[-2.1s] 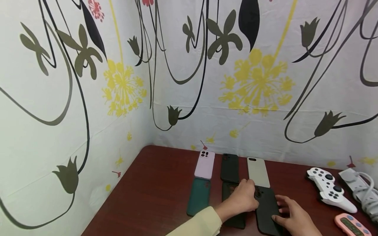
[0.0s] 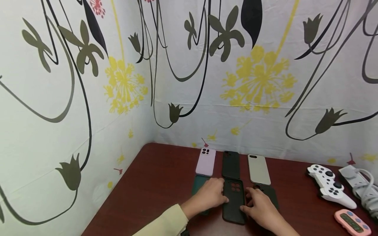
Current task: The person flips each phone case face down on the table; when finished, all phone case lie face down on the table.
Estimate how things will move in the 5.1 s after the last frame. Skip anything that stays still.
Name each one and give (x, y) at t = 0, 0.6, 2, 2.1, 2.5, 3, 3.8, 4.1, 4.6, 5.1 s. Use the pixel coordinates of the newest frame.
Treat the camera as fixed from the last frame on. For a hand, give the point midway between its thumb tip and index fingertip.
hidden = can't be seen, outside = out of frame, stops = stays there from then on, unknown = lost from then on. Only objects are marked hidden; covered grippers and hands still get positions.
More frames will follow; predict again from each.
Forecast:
left hand: (230, 196) (228, 190) (241, 190) (243, 193) (244, 194) (243, 192) (233, 182) (227, 185) stops
right hand: (246, 198) (245, 198) (251, 194) (251, 194) (250, 194) (247, 190) (238, 193) (236, 197) (241, 192) (242, 192)

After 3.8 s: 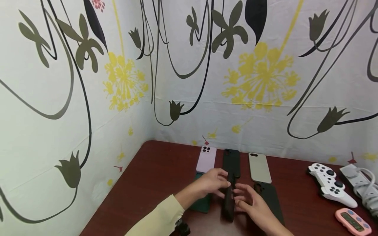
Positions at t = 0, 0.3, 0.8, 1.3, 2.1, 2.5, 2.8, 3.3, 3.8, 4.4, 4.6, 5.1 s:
left hand: (234, 181) (228, 183) (229, 184) (228, 183) (228, 183) (227, 182) (226, 182) (224, 178) (201, 175) (198, 184) stops
right hand: (239, 191) (237, 196) (242, 191) (243, 191) (243, 191) (243, 192) (242, 193) (240, 189) (226, 187) (213, 191) stops

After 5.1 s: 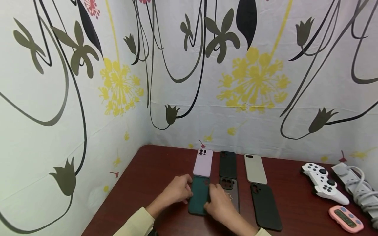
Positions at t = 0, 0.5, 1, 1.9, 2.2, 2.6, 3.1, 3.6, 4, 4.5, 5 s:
left hand: (196, 188) (199, 189) (207, 183) (209, 182) (208, 181) (203, 179) (195, 177) (193, 177) (195, 181) (196, 182) unknown
right hand: (212, 196) (214, 192) (215, 192) (210, 191) (206, 190) (202, 190) (201, 194) (206, 189) stops

